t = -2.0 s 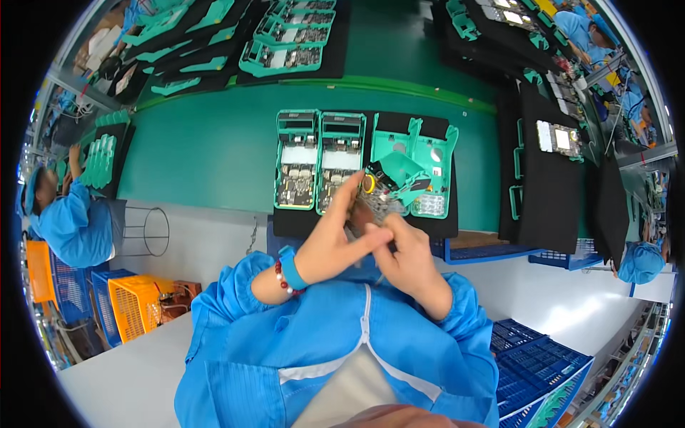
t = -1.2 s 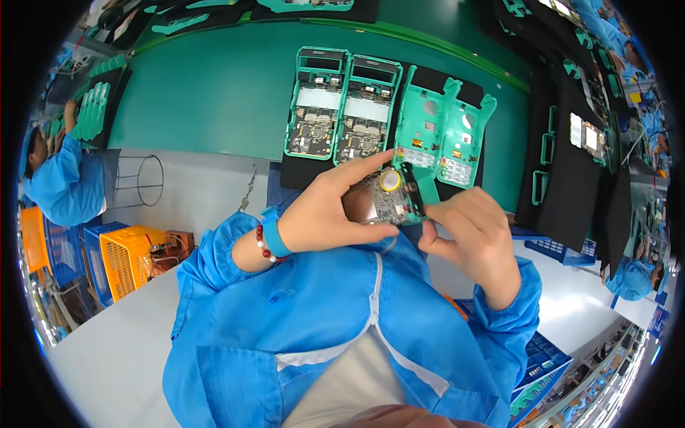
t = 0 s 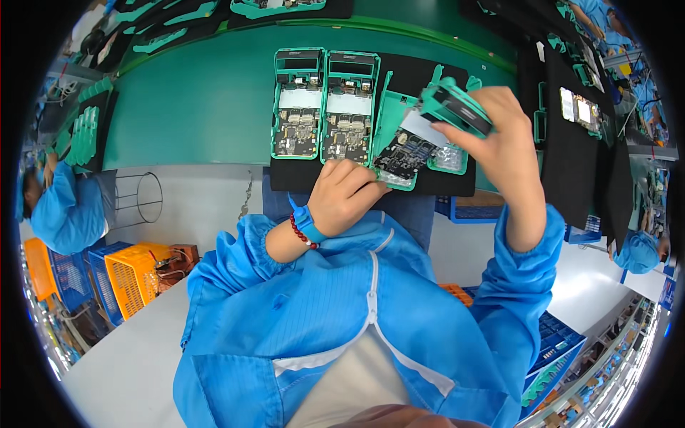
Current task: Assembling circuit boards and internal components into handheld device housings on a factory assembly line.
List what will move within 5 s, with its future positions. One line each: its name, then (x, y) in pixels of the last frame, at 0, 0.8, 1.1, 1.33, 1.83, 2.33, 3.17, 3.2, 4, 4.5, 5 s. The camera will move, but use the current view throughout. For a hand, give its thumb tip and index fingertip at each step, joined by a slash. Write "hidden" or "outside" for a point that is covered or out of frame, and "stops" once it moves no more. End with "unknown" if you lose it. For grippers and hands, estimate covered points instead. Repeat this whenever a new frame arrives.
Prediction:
circuit board with green end bracket: (420, 134) (403, 134) (402, 128) (400, 105) hidden hidden hidden hidden (397, 113) stops
green handheld terminal housing: (394, 120) (403, 135) (403, 129) (403, 110) (355, 155) (362, 149) (352, 168) (353, 168) (398, 115) (400, 110) (400, 110)
circuit board with green end bracket: (581, 111) (581, 111) (581, 111) (581, 111) (581, 111) (581, 111) (581, 111) (581, 111) (581, 111) (514, 119) (369, 140)
left hand: (377, 194)/(382, 187) (378, 191)/(397, 171) (383, 191)/(408, 165) (372, 159)/(383, 137) (279, 150)/(305, 136) (282, 153)/(312, 135) (279, 180)/(311, 165) (280, 179)/(312, 164) (384, 182)/(404, 154) (397, 169)/(394, 114) (371, 159)/(374, 125)
right hand: (444, 127)/(460, 102) (410, 91)/(430, 71) (417, 90)/(426, 65) (474, 117)/(484, 92) (368, 176)/(416, 129) (396, 159)/(414, 136) (371, 172)/(422, 130) (372, 171)/(422, 129) (579, 133)/(569, 129) (530, 127)/(520, 129) (418, 172)/(434, 136)

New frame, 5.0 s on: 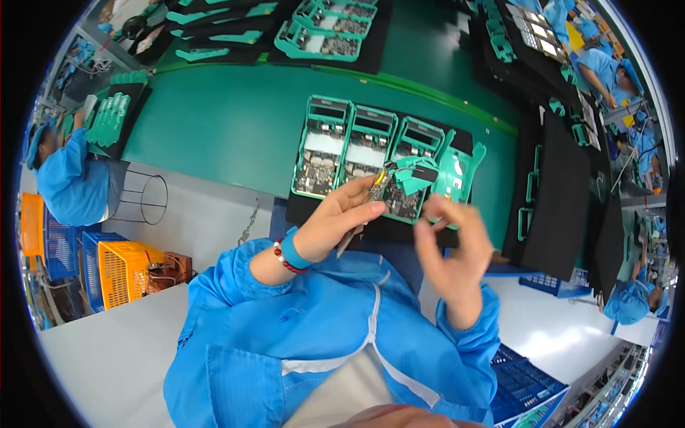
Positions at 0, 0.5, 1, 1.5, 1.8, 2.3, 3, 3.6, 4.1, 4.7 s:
circuit board with green end bracket: (380, 193) (385, 221) (384, 226) (383, 227) (384, 228) (442, 246) (462, 202) (452, 200) (454, 194) hidden
green handheld terminal housing: (455, 179) (455, 179) (455, 179) (455, 179) (455, 179) (455, 179) (455, 179) (449, 202) (451, 196) (441, 215)
left hand: (380, 208)/(385, 179) (379, 254)/(384, 200) (381, 261)/(384, 204) (383, 259)/(386, 207) (383, 262)/(384, 189) (425, 244)/(444, 232) (411, 248)/(411, 244) (408, 241)/(424, 230) (421, 244)/(436, 225) (381, 198)/(403, 189)
right hand: (418, 224)/(434, 196) (416, 237)/(420, 216) (407, 241)/(413, 228) (417, 235)/(416, 225) (422, 247)/(423, 234) (457, 267)/(479, 226) (470, 195)/(487, 174) (454, 192)/(470, 174) (465, 163)/(469, 146) (478, 231)/(509, 188)

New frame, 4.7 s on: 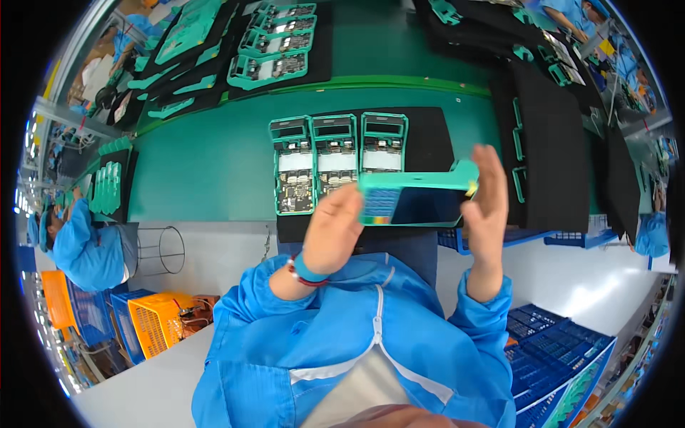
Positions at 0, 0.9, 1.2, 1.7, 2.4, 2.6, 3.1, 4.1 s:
circuit board with green end bracket: (382, 155) (382, 155) (382, 155) (382, 155) (366, 178) (371, 171) (349, 87) (326, 64)
green handheld terminal housing: (382, 155) (382, 155) (382, 155) (382, 155) (366, 178) (370, 172) (349, 87) (326, 64)
circuit board with green end bracket: hidden hidden (452, 185) (444, 159) (400, 223) (398, 230) (356, 138) (324, 96)
green handheld terminal housing: (415, 199) (387, 198) (452, 188) (445, 162) (398, 224) (395, 232) (358, 140) (324, 100)
black foam tray of assembled terminals: (362, 171) (362, 171) (362, 171) (362, 171) (353, 183) (355, 174) (338, 104) (320, 95)
stack of black foam trays with green housings: (114, 193) (114, 193) (114, 193) (114, 193) (114, 193) (114, 193) (114, 193) (136, 224)
black foam tray of empty green housings: hidden hidden hidden hidden (83, 179) (83, 179) (83, 179) (110, 215)
left hand: (353, 199)/(373, 183) (308, 205)/(330, 192) (411, 283)/(429, 268) (388, 220)/(409, 227) (349, 257)/(312, 204) (336, 252)/(309, 188) (280, 130)/(276, 109) (138, 261)/(147, 254)
right hand: (462, 204)/(489, 150) (413, 216)/(457, 161) (457, 181)/(466, 164) (479, 113)/(468, 104) (437, 164)/(421, 148) (454, 170)/(439, 142) (416, 117)/(416, 93) (367, 209)/(358, 202)

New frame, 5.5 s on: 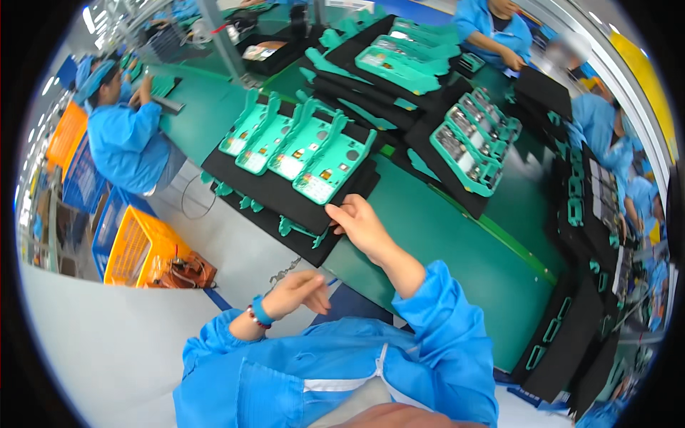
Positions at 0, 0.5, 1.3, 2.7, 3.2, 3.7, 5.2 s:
stack of black foam trays with green housings: (294, 219) (304, 141) stops
black foam tray of empty green housings: (291, 160) (292, 154) (431, 223) (433, 251) (434, 249) (448, 244) (443, 239)
black foam sheet: (573, 348) (573, 348) (573, 348) (578, 330) (619, 362) (605, 335) (605, 335)
circuit board with green end bracket: hidden hidden hidden hidden (554, 338) (554, 338) (458, 313)
green handheld terminal housing: (244, 128) (245, 126) (367, 177) (389, 202) (392, 203) (415, 203) (415, 211)
left hand: (320, 279)/(326, 286) (226, 191)/(231, 183) (308, 242)/(306, 205) (358, 246)/(353, 213) (359, 245)/(354, 211) (394, 217)/(392, 193) (456, 255)/(476, 281)
right hand: (325, 207)/(334, 204) (320, 210)/(349, 181) (469, 319)/(492, 278) (570, 383)/(564, 382) (596, 372)/(590, 374) (477, 287)/(511, 278) (460, 322)/(474, 302)

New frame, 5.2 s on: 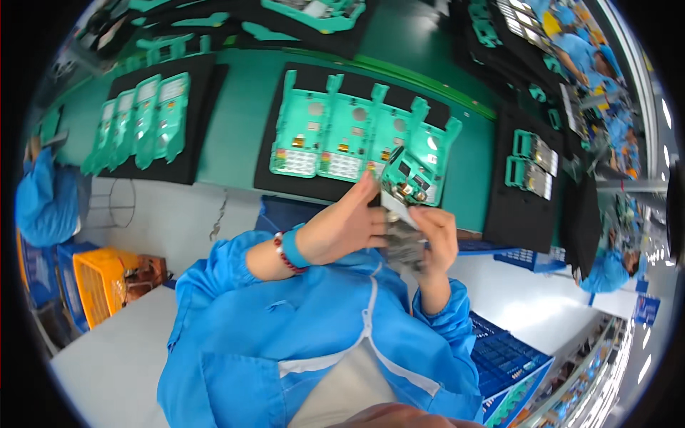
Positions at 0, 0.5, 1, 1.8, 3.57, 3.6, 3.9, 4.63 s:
circuit board with green end bracket: (401, 212) (363, 204) (342, 212) (342, 225) (353, 221) (356, 214) (344, 120) (307, 143)
green handheld terminal housing: (302, 128) (302, 128) (302, 128) (302, 128) (302, 128) (302, 128) (302, 128) (300, 144)
left hand: (367, 171)/(405, 182) (361, 220)/(371, 177) (339, 236)/(330, 160) (317, 213)/(319, 194) (307, 205)/(320, 193) (307, 204)/(317, 192) (283, 203)/(286, 190) (282, 208)/(298, 184)
right hand: (406, 230)/(412, 210) (386, 218)/(388, 197) (381, 234)/(377, 221) (357, 246)/(353, 200) (341, 230)/(324, 172) (340, 220)/(329, 162) (339, 107)/(347, 82) (282, 114)/(308, 87)

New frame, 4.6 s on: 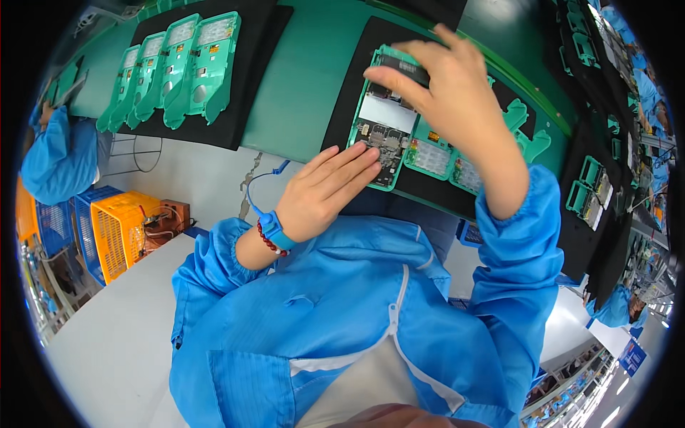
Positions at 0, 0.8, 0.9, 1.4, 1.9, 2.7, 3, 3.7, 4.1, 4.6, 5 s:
circuit board with green end bracket: (387, 116) (391, 112) (388, 111) (386, 111) (385, 110) hidden hidden hidden (414, 210) hidden hidden
green handheld terminal housing: (386, 120) (391, 115) (388, 115) (388, 115) (387, 114) (357, 174) (377, 172) (430, 238) (415, 206) (408, 251) (388, 257)
left hand: (348, 186)/(375, 166) (375, 185)/(403, 159) (371, 185)/(395, 161) (376, 184)/(397, 151) (374, 180)/(392, 147) (266, 170)/(300, 160) (282, 171)/(327, 153) (365, 207)/(407, 223) (375, 234)/(381, 191) (354, 215)/(373, 193) (359, 203)/(361, 200)
right hand: (377, 83)/(408, 55) (419, 84)/(426, 50) (438, 117)/(431, 99) (438, 155)/(413, 147) (427, 157)/(414, 148) (368, 202)/(413, 147) (414, 188)/(433, 147) (446, 262)/(487, 179) (444, 215)/(461, 175) (403, 283)/(470, 237) (419, 314)/(419, 278)

